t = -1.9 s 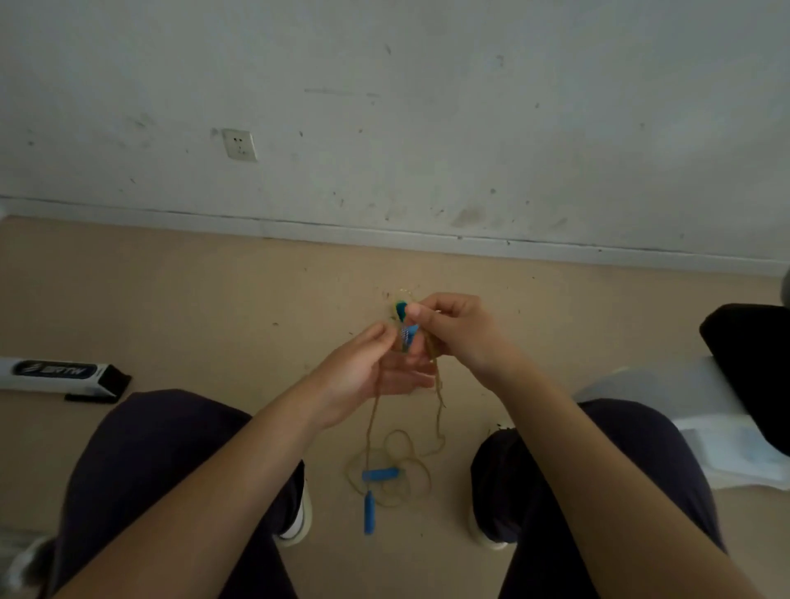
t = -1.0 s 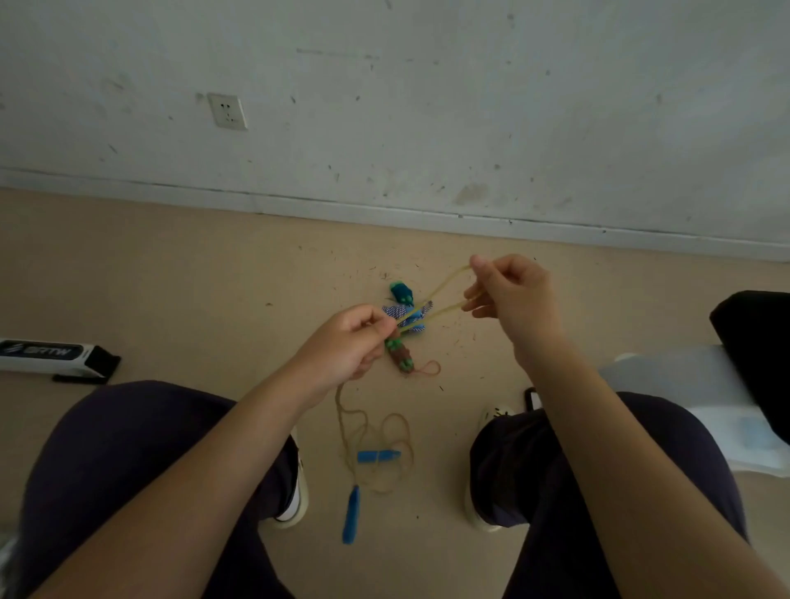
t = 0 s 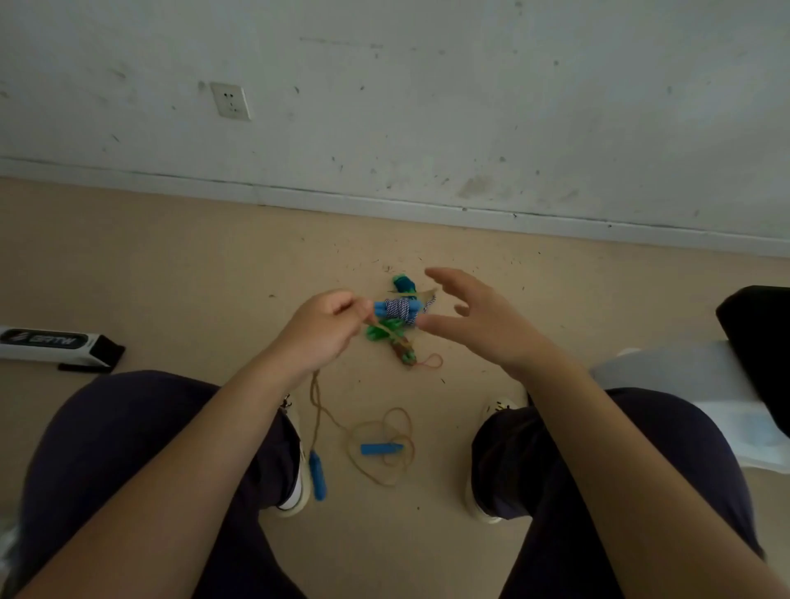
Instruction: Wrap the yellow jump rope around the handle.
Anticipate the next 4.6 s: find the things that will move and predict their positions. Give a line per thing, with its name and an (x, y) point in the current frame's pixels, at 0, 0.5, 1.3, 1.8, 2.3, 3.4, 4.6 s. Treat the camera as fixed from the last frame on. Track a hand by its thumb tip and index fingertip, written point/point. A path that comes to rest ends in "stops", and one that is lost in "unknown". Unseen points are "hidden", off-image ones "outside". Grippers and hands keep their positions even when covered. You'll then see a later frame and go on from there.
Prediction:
yellow jump rope with blue handles: (349, 426) (383, 412) (349, 405) (343, 383) (346, 368) (344, 348) (326, 330)
left hand: (366, 299)/(375, 320) (392, 334)/(407, 340) (372, 313)/(373, 342) (370, 318)/(372, 338) (385, 328)/(392, 338) (373, 305)/(377, 329) (348, 291)/(358, 308)
right hand: (416, 320)/(422, 274) (397, 343)/(408, 356) (442, 294)/(444, 303) (460, 277)/(454, 287) (420, 311)/(421, 314) (439, 287)/(435, 289) (462, 278)/(458, 280)

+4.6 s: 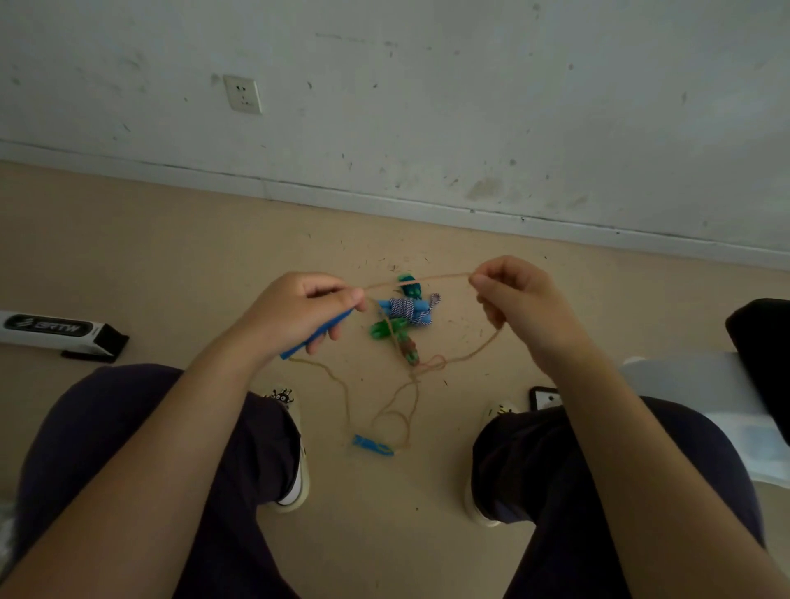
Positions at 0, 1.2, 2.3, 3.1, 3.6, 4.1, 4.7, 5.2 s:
yellow jump rope with blue handles: (336, 327) (368, 355) (368, 353) (350, 329) (363, 336) (371, 342) (358, 328) (367, 337)
left hand: (360, 289)/(369, 306) (402, 320)/(409, 332) (401, 316)/(406, 326) (376, 297)/(377, 312) (386, 307)/(391, 323) (391, 315)/(398, 321) (378, 298)/(382, 308) (385, 305)/(390, 314)
right hand: (474, 280)/(471, 282) (413, 326)/(416, 316) (404, 326)/(407, 322) (470, 273)/(466, 280) (427, 307)/(431, 305) (407, 336)/(408, 311) (454, 283)/(454, 288) (432, 297)/(435, 299)

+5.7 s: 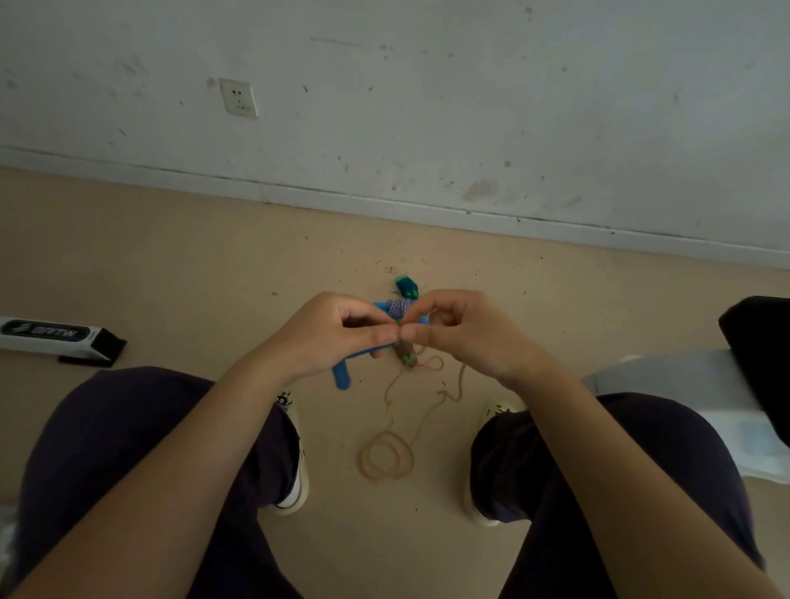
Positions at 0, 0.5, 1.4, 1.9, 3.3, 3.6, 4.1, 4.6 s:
yellow jump rope with blue handles: (364, 351) (369, 318) (390, 335) (335, 261) (404, 326) (411, 337) (401, 292) (399, 286)
left hand: (400, 330)/(402, 336) (394, 333)/(397, 312) (410, 353)/(397, 357) (349, 264)/(347, 283) (403, 317)/(408, 337) (407, 336)/(412, 354) (391, 304)/(403, 292) (395, 295)/(405, 289)
right hand: (402, 328)/(405, 326) (437, 293)/(433, 295) (413, 312)/(412, 317) (433, 296)/(439, 296) (407, 302)/(419, 308) (413, 292)/(421, 316) (401, 304)/(392, 317) (404, 294)/(403, 321)

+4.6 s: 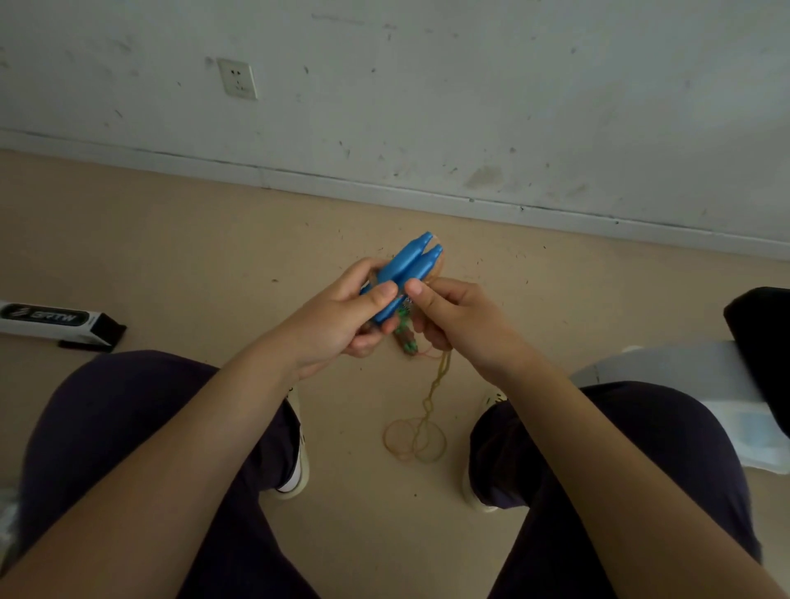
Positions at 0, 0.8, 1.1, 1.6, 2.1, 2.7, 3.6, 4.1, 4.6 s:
yellow jump rope with blue handles: (402, 272) (417, 332) (412, 328) (417, 324) (405, 300) (412, 299) (387, 257) (393, 327) (395, 324)
left hand: (398, 281)/(409, 275) (413, 336)/(429, 313) (414, 330)/(423, 325) (416, 327)/(425, 323) (397, 308)/(412, 281) (410, 309)/(415, 307) (398, 272)/(393, 307) (411, 337)/(380, 370) (410, 337)/(417, 328)
right hand: (408, 280)/(406, 308) (410, 304)/(417, 302) (401, 298)/(410, 305) (414, 288)/(423, 286) (414, 291)/(407, 293) (416, 285)/(413, 293) (405, 287)/(396, 289) (406, 318)/(420, 313) (393, 311)/(415, 316)

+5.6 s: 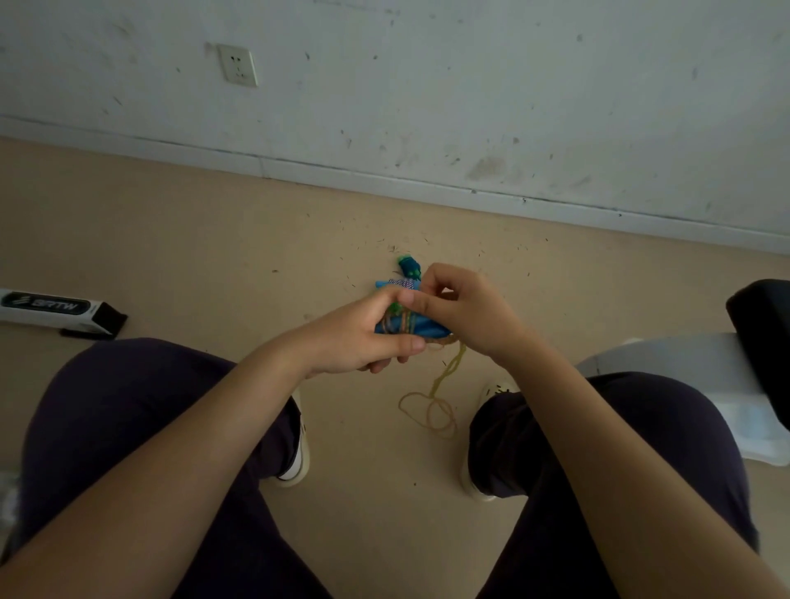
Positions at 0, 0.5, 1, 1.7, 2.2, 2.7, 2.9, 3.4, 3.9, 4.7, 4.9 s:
yellow jump rope with blue handles: (407, 325) (399, 302) (394, 279) (406, 318) (408, 312) (388, 267) (354, 244) (413, 320) (407, 321) (381, 269) (375, 264)
left hand: (425, 340)/(428, 304) (424, 312)/(427, 275) (412, 285)/(411, 279) (417, 344)/(420, 323) (427, 321)/(426, 294) (403, 284)/(401, 260) (371, 260)/(365, 244) (423, 345)/(431, 325) (430, 321)/(431, 314) (401, 282)/(389, 249) (396, 274)/(382, 240)
right hand: (400, 293)/(426, 304) (406, 276)/(404, 299) (409, 266)/(399, 296) (413, 287)/(415, 301) (406, 281)/(426, 285) (412, 276)/(410, 282) (411, 290)/(420, 303) (416, 273)/(417, 290) (409, 279)/(428, 282) (406, 287)/(393, 293) (401, 292)/(402, 313)

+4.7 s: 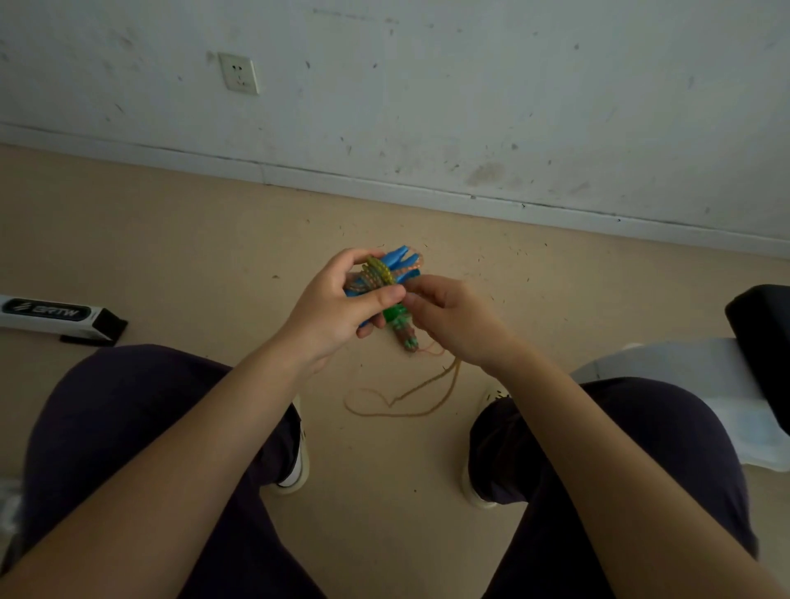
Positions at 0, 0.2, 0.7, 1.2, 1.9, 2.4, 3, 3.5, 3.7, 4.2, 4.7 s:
yellow jump rope with blue handles: (380, 275) (374, 271) (362, 273) (400, 330) (408, 333) (390, 277) (377, 276) (406, 324) (408, 328) (409, 326) (401, 323)
left hand: (400, 289)/(388, 256) (394, 281)/(381, 247) (379, 277)/(367, 267) (414, 356)/(420, 329) (419, 350)/(424, 290) (399, 284)/(404, 259) (390, 289)/(389, 259) (411, 313)/(421, 293) (422, 328)/(432, 302) (411, 331)/(426, 302) (407, 328)/(414, 300)
right hand: (405, 293)/(392, 300) (400, 298)/(401, 320) (399, 314)/(410, 333) (405, 309)/(408, 317) (400, 309)/(438, 303) (394, 310)/(399, 285) (413, 300)/(415, 316) (418, 290)/(420, 297) (411, 294)/(415, 302) (416, 284)/(427, 289) (406, 300)/(402, 301)

